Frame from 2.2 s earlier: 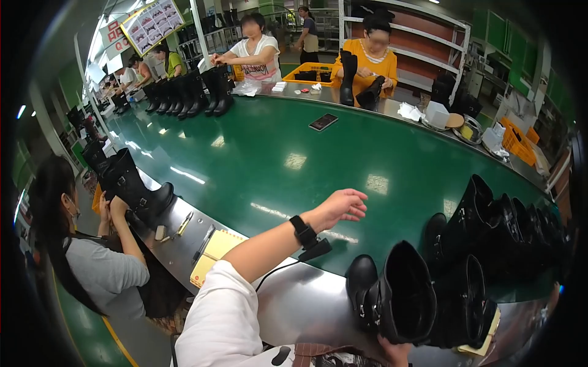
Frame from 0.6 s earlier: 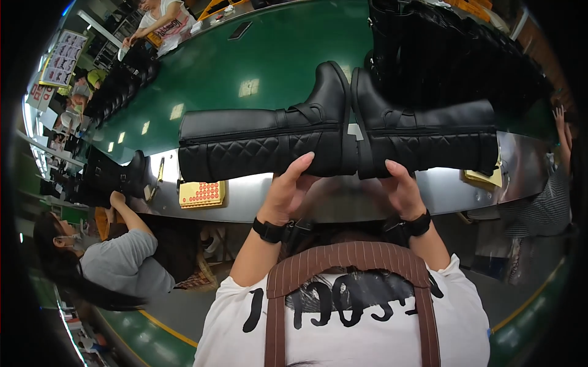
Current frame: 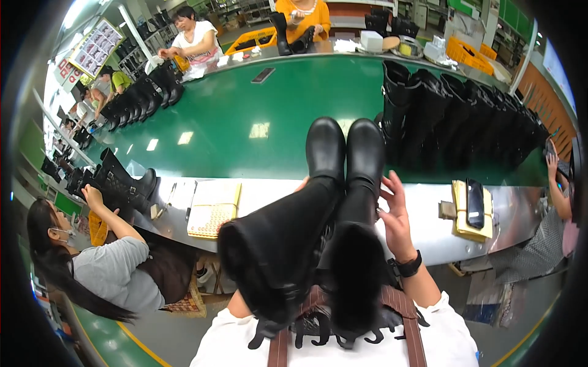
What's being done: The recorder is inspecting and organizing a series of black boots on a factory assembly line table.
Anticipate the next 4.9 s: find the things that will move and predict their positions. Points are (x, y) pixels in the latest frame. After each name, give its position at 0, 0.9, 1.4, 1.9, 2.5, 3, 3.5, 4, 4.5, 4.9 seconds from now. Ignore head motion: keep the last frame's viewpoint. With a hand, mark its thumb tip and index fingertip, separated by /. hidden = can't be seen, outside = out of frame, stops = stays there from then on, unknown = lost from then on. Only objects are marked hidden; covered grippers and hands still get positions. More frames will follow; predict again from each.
tall black buckled boot: (289, 225) (338, 205) (337, 177) (322, 177) (310, 169) (281, 157) (281, 156) (280, 156) (276, 156) (274, 162)
tall black buckled boot: (358, 229) (381, 193) (376, 168) (362, 170) (348, 164) (337, 148) (337, 145) (338, 145) (339, 147) (334, 155)
left hand: (315, 205)/(325, 199) (303, 198)/(326, 203) (307, 195)/(330, 193) (302, 204)/(324, 204) (295, 211)/(318, 206) (267, 213)/(286, 201) (264, 214)/(280, 200) (264, 213)/(274, 201) (266, 218)/(274, 203) (261, 222)/(289, 206)
right hand: (380, 215)/(390, 175) (364, 196)/(348, 198) (360, 192)/(342, 194) (361, 196)/(342, 198) (363, 195)/(338, 199) (369, 202)/(351, 198) (368, 203)/(354, 200) (373, 201)/(357, 196) (365, 210)/(356, 200) (352, 220)/(342, 202)

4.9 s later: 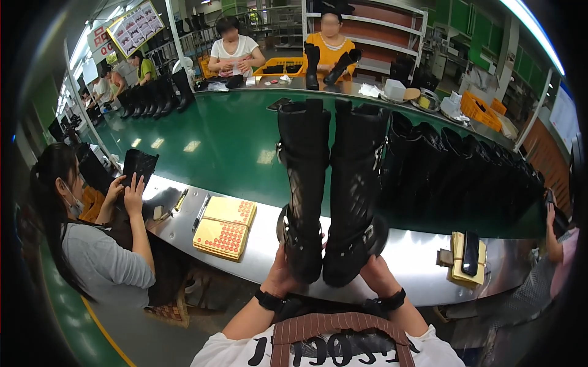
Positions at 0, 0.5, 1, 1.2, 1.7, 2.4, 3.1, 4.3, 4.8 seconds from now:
tall black buckled boot: (302, 188) (365, 270) (343, 201) (312, 185) (317, 189) (317, 198) (325, 188) (295, 90) (293, 90)
tall black buckled boot: (355, 191) (393, 303) (372, 199) (346, 191) (360, 193) (347, 203) (350, 198) (316, 89) (312, 89)
left hand: (280, 240)/(308, 231) (314, 245)/(332, 246) (327, 262)/(332, 244) (333, 253)/(333, 229) (338, 247)/(331, 222) (338, 240)/(324, 221) (336, 243)/(322, 222) (308, 123)/(296, 111) (300, 136)/(288, 125)
right hand: (363, 250)/(354, 234) (363, 277)/(356, 244) (340, 257)/(349, 230) (338, 265)/(344, 236) (341, 269)/(350, 247) (340, 287)/(334, 269) (380, 228)/(375, 229) (392, 238)/(384, 239) (387, 233)/(379, 233)

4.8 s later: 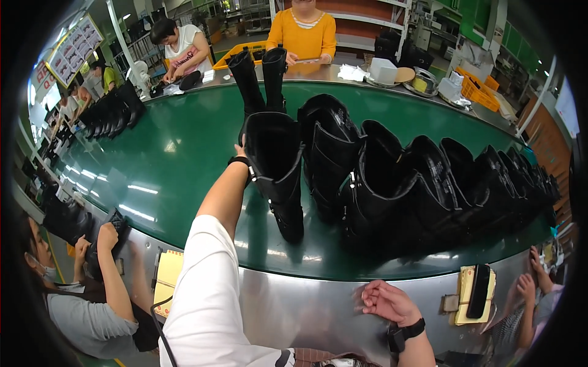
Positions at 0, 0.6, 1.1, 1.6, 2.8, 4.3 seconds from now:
tall black buckled boot: (249, 87) (229, 83) stops
tall black buckled boot: (274, 83) (260, 71) stops
left hand: (266, 143)/(250, 130) (269, 286)/(257, 256) (294, 324)/(286, 302) stops
right hand: (381, 288)/(371, 289) (371, 276)/(361, 276) (366, 277)/(362, 272) (363, 279)/(358, 275) (360, 282)/(353, 281) (401, 304)/(394, 302)

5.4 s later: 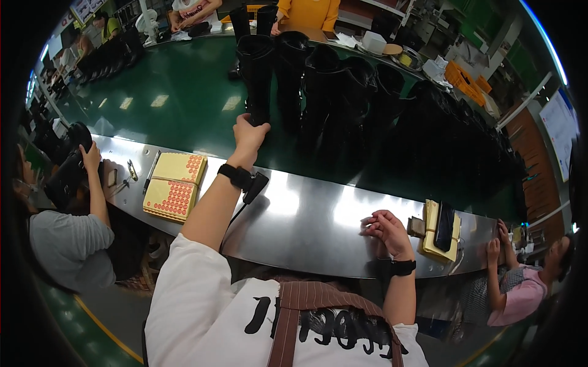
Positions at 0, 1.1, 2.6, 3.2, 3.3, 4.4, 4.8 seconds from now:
tall black buckled boot: (256, 83) (253, 73) (209, 65) stops
tall black buckled boot: (290, 81) (272, 74) (245, 65) stops
left hand: (271, 123)/(249, 116) (262, 83)/(247, 80) (279, 161)/(289, 166) unknown
right hand: (381, 214)/(374, 215) (383, 216)/(377, 215) (346, 179)/(337, 178) stops

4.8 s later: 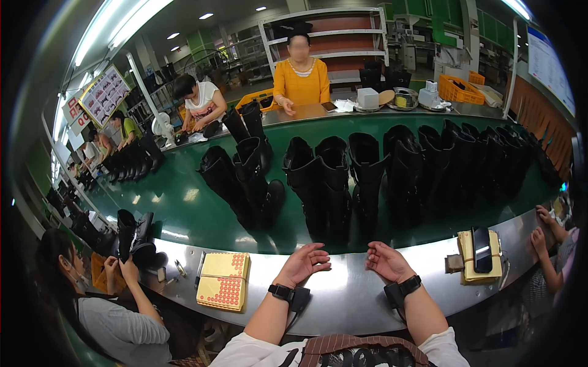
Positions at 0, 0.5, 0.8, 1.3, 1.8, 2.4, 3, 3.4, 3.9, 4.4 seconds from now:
left hand: (311, 245)/(322, 246) (311, 245)/(322, 246) (310, 247)/(321, 248) (325, 305)/(354, 300) outside outside unknown

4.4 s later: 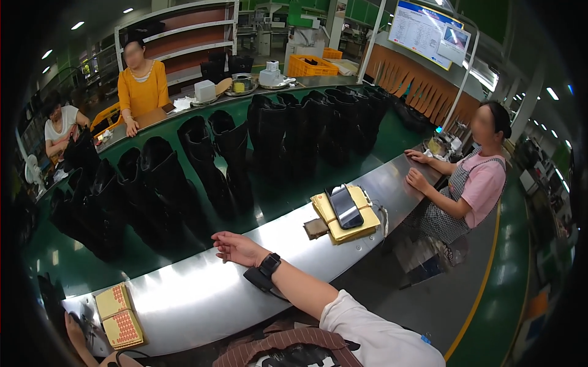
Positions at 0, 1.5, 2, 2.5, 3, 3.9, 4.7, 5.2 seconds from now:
tall black buckled boot: (173, 188) (177, 179) (196, 161) (186, 165) stops
tall black buckled boot: (119, 206) (119, 206) (119, 206) (119, 206) (101, 209) (139, 287) (166, 268) (168, 265)
tall black buckled boot: (144, 199) (144, 199) (144, 199) (144, 199) (125, 203) (220, 267) (250, 250) (244, 251)
right hand: (221, 235)/(214, 237) (215, 241)/(209, 245) (215, 243)/(212, 246) (219, 239)/(215, 241) (221, 238)/(216, 241) (247, 315)/(239, 263) (254, 301)/(255, 277) (251, 305)/(254, 279)

